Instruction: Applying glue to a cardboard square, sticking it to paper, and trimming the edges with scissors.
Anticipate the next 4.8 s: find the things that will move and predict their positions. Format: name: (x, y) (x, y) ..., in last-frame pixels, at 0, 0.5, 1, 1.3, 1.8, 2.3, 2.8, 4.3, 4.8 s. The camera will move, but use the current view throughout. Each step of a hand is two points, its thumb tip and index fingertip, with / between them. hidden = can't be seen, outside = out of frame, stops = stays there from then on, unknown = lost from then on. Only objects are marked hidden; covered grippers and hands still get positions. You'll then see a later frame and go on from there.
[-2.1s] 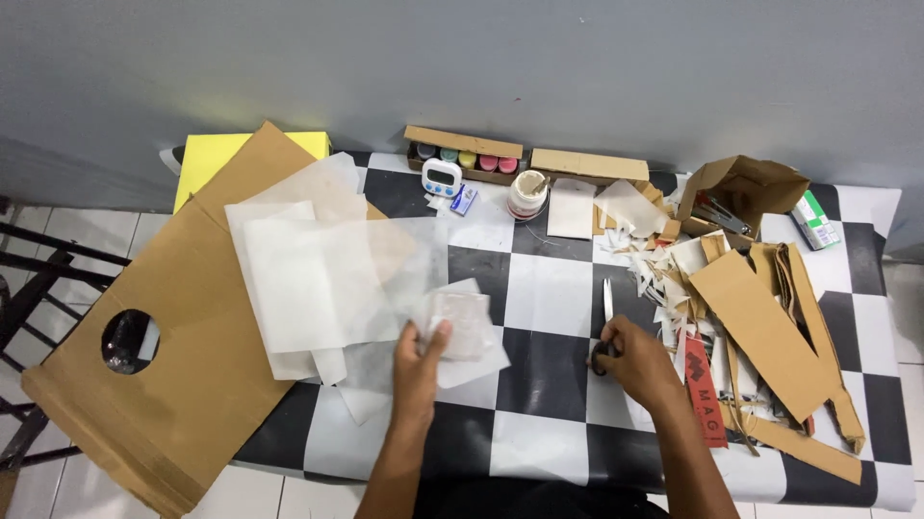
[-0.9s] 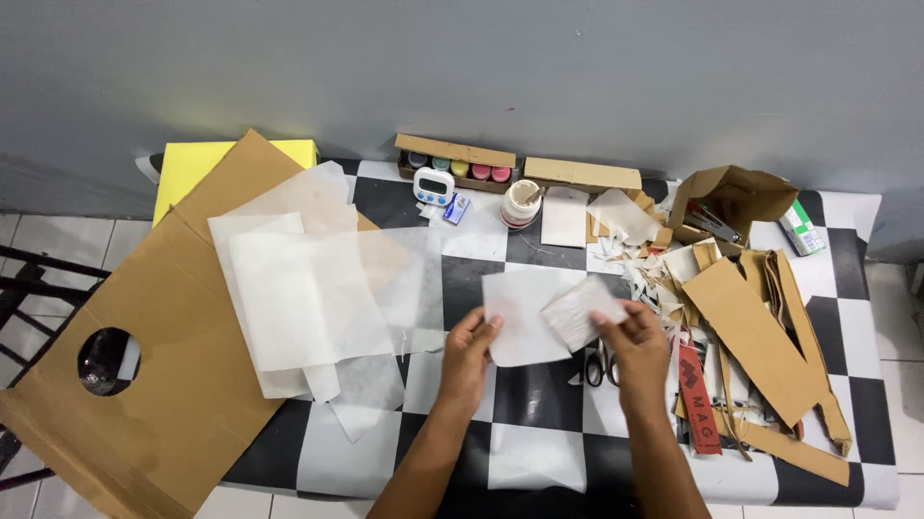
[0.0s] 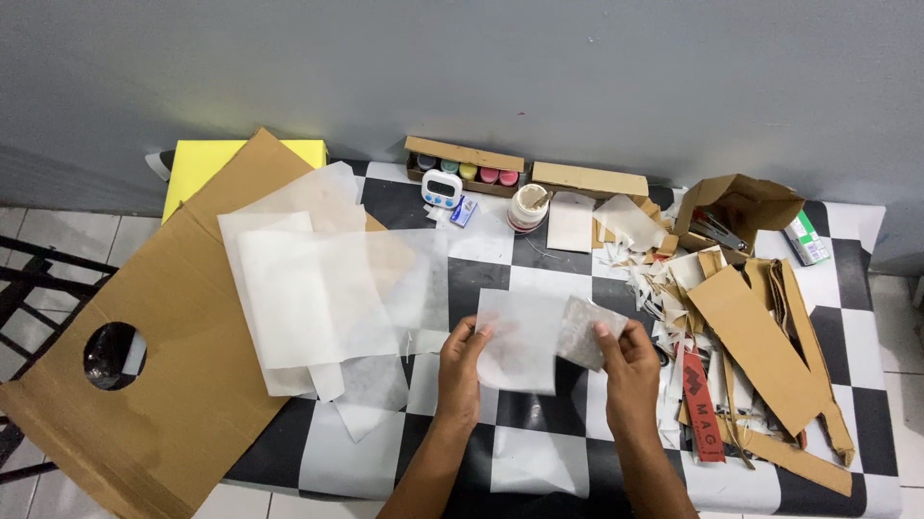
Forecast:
cardboard square with letter M: (591, 334) (534, 336) (554, 312) (524, 328) (532, 338) (542, 320) (541, 317) (526, 339) (532, 341)
small translucent white paper square: (518, 340) (535, 339) (549, 307) (518, 323) (529, 333) (543, 317) (541, 315) (524, 338) (531, 344)
left hand: (490, 326)/(500, 321) (502, 325)/(513, 314) (528, 347)/(490, 300) (504, 340)/(514, 325) (534, 333)/(532, 321) (544, 321)/(539, 301) (540, 325)/(537, 299) (481, 297)/(503, 306) (514, 322)/(533, 318)
right hand: (597, 328)/(597, 329) (564, 328)/(552, 327) (560, 333)/(553, 307) (524, 368)/(524, 336) (543, 344)/(553, 334) (553, 329)/(561, 324) (550, 331)/(560, 322) (534, 349)/(539, 339) (544, 355)/(549, 343)

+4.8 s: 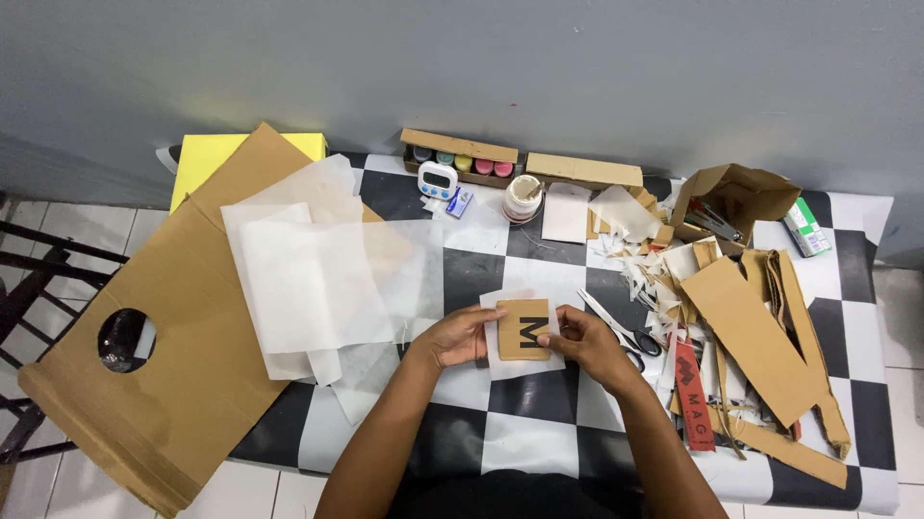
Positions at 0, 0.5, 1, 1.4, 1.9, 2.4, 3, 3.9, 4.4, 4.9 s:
black-handled scissors: (618, 330) (618, 330) (618, 330) (618, 330) (618, 330) (618, 330) (621, 336) (558, 336) stops
cardboard square with letter M: (523, 329) (524, 330) (525, 319) (531, 330) (531, 313) (507, 319) (487, 306) (502, 311) stops
small translucent white paper square: (521, 332) (523, 332) (525, 322) (531, 333) (531, 309) (508, 315) (489, 303) (505, 306) stops
left hand: (506, 310)/(526, 306) (512, 332)/(523, 310) (518, 329)/(522, 306) (517, 338)/(524, 312) (511, 321)/(520, 292) (509, 314)/(505, 287) (488, 297)/(489, 272) (504, 303)/(507, 280) stops
right hand: (533, 342)/(539, 330) (535, 341)/(538, 330) (538, 330)/(540, 311) (542, 335)/(547, 316) (552, 324)/(557, 307) (536, 335)/(542, 337) (626, 362)/(633, 340) (548, 372)/(548, 321) (543, 363)/(546, 316) (543, 357)/(546, 313)

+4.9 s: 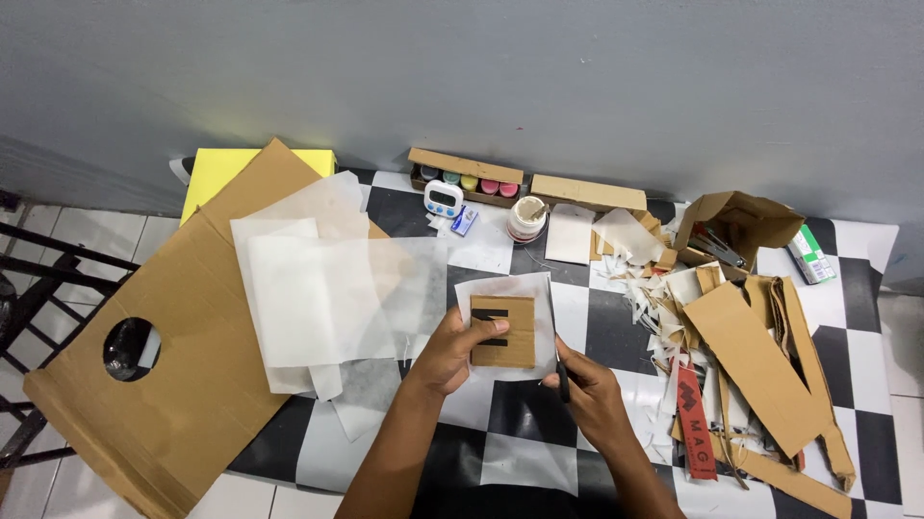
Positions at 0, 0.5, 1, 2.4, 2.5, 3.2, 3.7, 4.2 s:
black-handled scissors: (557, 350) (555, 347) (571, 335) (605, 347) stops
cardboard square with letter M: (502, 332) (500, 332) (498, 336) (520, 341) (520, 339) (516, 334) stops
left hand: (506, 323)/(508, 301) (504, 324)/(507, 296) (501, 327)/(504, 304) (518, 343)/(525, 314) (519, 339)/(525, 313) stops
right hand: (544, 378)/(549, 333) (542, 376)/(547, 333) (558, 368)/(565, 329) (538, 358)/(546, 354) (535, 358)/(544, 353) (531, 351)/(546, 350) stops

